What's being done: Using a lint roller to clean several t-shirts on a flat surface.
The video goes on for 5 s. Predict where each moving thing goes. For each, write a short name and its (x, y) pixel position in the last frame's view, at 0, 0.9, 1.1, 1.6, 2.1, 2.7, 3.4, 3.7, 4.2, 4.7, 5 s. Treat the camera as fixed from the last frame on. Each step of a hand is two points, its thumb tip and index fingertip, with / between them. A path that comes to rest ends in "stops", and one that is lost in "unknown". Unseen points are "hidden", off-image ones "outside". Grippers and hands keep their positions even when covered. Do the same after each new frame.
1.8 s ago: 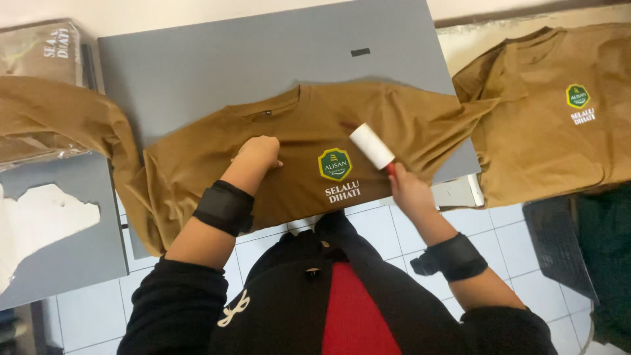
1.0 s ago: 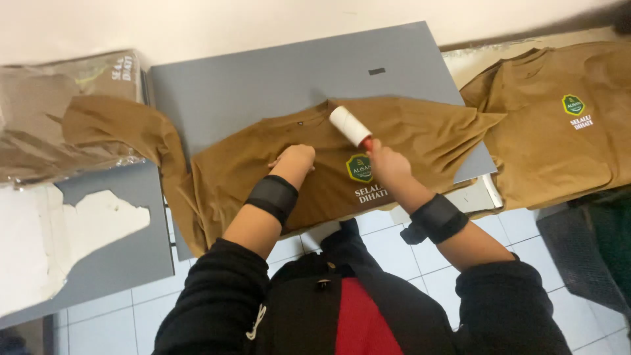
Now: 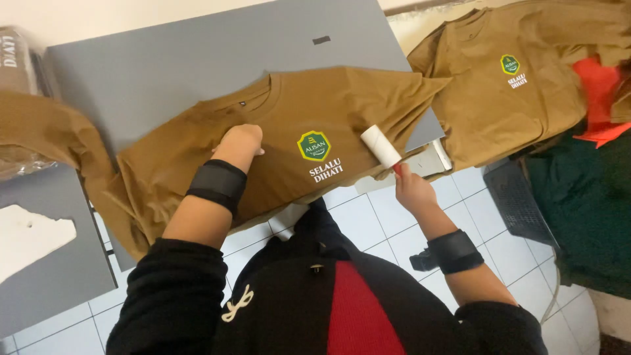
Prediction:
lint roller with red handle: (385, 151) (396, 82) (369, 85) (358, 41) outside (367, 100) (357, 73) (367, 79) (252, 162) (273, 150) (330, 110)
brown long-sleeved printed t-shirt: (291, 153) (297, 146) (299, 154) (289, 137) (274, 77) (283, 90) (288, 113) (286, 112) (293, 104) stops
left hand: (262, 153)/(250, 144) (224, 140)/(208, 123) (203, 164)/(169, 129) (159, 98)/(156, 100) (184, 35)/outside (226, 196)/(208, 158) (207, 185)/(196, 147) (212, 192)/(194, 159) (218, 214)/(183, 169) (225, 220)/(189, 174) (228, 219)/(191, 175)
right hand: (397, 176)/(403, 167) (421, 98)/(421, 87) (391, 101)/(387, 94) (379, 64)/(375, 57) outside (381, 124)/(382, 113) (374, 98)/(371, 85) (384, 103)/(383, 93) (292, 181)/(281, 161) (300, 179)/(290, 159) (344, 146)/(345, 121)

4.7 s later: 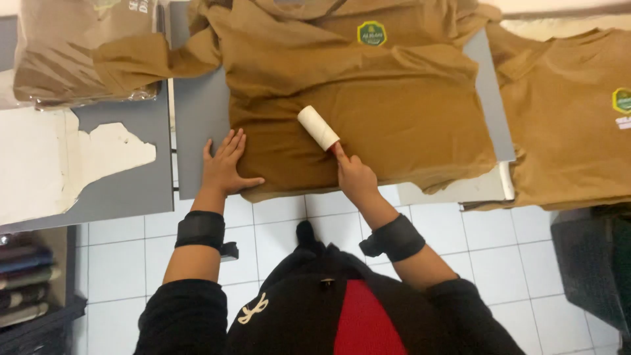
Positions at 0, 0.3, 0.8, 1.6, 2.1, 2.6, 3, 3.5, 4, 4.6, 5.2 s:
lint roller with red handle: (321, 131) (388, 106) (494, 112) (372, 135) (494, 126) (451, 130) (427, 111) (428, 83) (417, 63) (371, 102) (360, 148)
brown long-sleeved printed t-shirt: (355, 99) (354, 96) (356, 93) (354, 89) (351, 90) (349, 87) (347, 90) (350, 89) (355, 90) (351, 88) (386, 97)
left hand: (263, 183)/(243, 134) (265, 183)/(244, 135) (263, 179)/(244, 131) (263, 175)/(243, 126) (261, 174)/(240, 126) (256, 162)/(246, 133) (255, 170)/(250, 151) (249, 165)/(250, 137) (248, 157)/(249, 143) (261, 167)/(247, 134) (273, 159)/(260, 126)
right hand: (340, 165)/(335, 144) (391, 144)/(399, 120) (478, 142)/(498, 124) (380, 171)/(383, 149) (477, 160)/(497, 143) (444, 157)/(457, 161) (428, 141)/(438, 138) (430, 121)/(442, 106) (427, 98)/(435, 81) (391, 131)/(397, 118) (376, 177)/(382, 166)

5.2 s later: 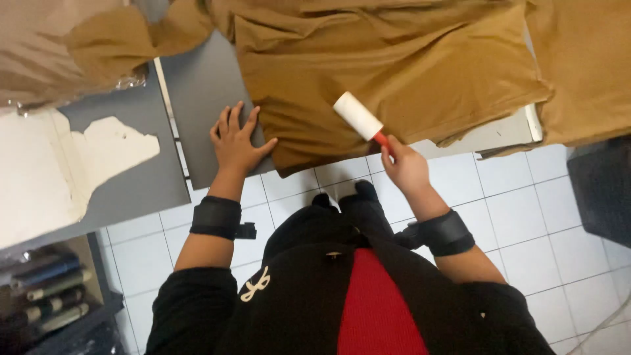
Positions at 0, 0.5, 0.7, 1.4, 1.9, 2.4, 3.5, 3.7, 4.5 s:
lint roller with red handle: (363, 121) (497, 79) (447, 117) (598, 113) outside outside outside outside outside
brown long-sleeved printed t-shirt: (385, 64) (367, 56) (369, 58) (385, 60) (361, 60) (337, 84) (342, 59) (351, 68) (354, 62)
left hand: (275, 143)/(257, 111) (278, 142)/(254, 108) (278, 143)/(253, 110) (282, 137)/(261, 104) (269, 140)/(252, 106) (254, 154)/(221, 142) (263, 134)/(221, 124) (277, 136)/(235, 125) (255, 166)/(231, 140)
right hand: (382, 150)/(387, 138) (486, 108)/(495, 111) (453, 146)/(463, 139) (577, 136)/(586, 141) (627, 0)/outside outside outside (491, 55)/(495, 47) (510, 123)/(501, 116)

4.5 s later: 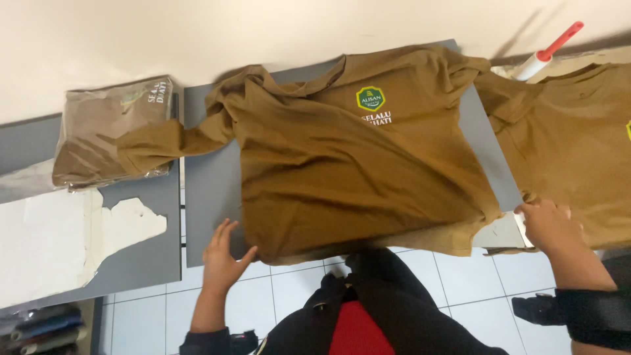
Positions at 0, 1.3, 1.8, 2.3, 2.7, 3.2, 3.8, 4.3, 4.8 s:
brown long-sleeved printed t-shirt: (355, 158) (369, 141) (413, 126) (470, 106) (368, 123) (357, 128) (353, 139) (343, 140) (354, 128)
left hand: (256, 249)/(237, 224) (276, 56)/(273, 52) unknown
right hand: (526, 219)/(517, 211) (517, 64)/(500, 61) unknown

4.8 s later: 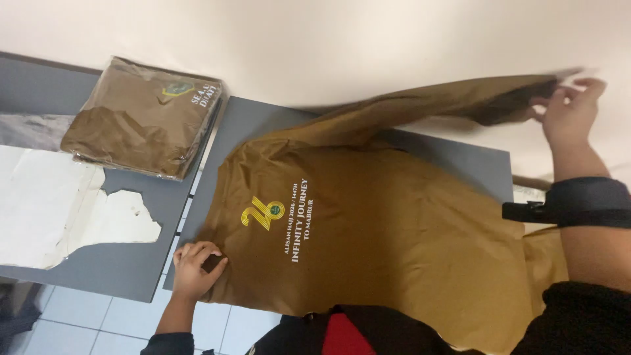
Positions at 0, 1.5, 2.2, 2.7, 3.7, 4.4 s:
brown long-sleeved printed t-shirt: (370, 232) (354, 217) (359, 238) (368, 223) (390, 217) (380, 219)
left hand: (224, 262)/(217, 256) (214, 253)/(207, 248) (234, 184)/(228, 167) (241, 142)/(234, 138) (272, 241)/(261, 196) (258, 231)/(251, 185)
right hand: (552, 97)/(566, 89) (484, 246)/(495, 223) (506, 190)/(512, 190) (521, 160)/(530, 156) (460, 311)/(482, 269) (507, 283)/(499, 252)

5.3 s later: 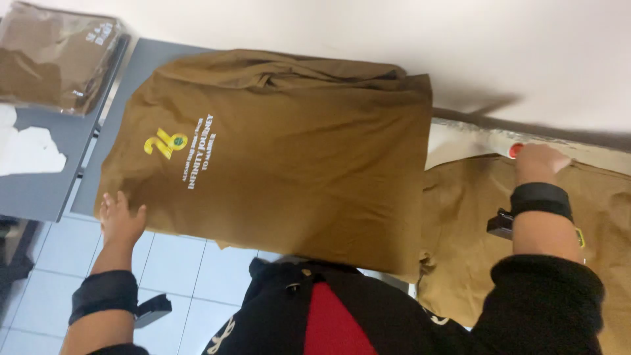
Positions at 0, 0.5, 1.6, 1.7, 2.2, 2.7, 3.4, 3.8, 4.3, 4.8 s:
lint roller with red handle: (513, 150) (515, 244) (350, 229) (377, 238) (450, 274) (236, 230) (453, 261) (486, 280) (461, 236) (382, 185)
brown long-sleeved printed t-shirt: (276, 158) (306, 165) (284, 181) (283, 182) (273, 177) (273, 173) (285, 173) (291, 170) (295, 167) (306, 166)
left hand: (145, 207)/(118, 190) (165, 215)/(153, 183) (166, 212)/(161, 188) (165, 213)/(159, 189) (165, 212)/(159, 187) (165, 212)/(160, 188) (168, 207)/(163, 184) (168, 206)/(163, 181) (172, 200)/(169, 176) (196, 181)/(194, 142)
right hand: (527, 156)/(531, 155) (497, 273)/(521, 277) (349, 251)/(362, 256) (372, 257)/(386, 262) (439, 286)/(455, 295) (257, 253)/(271, 247) (440, 276)/(455, 286) (470, 290)/(482, 305) (450, 261)/(467, 267) (399, 211)/(401, 185)

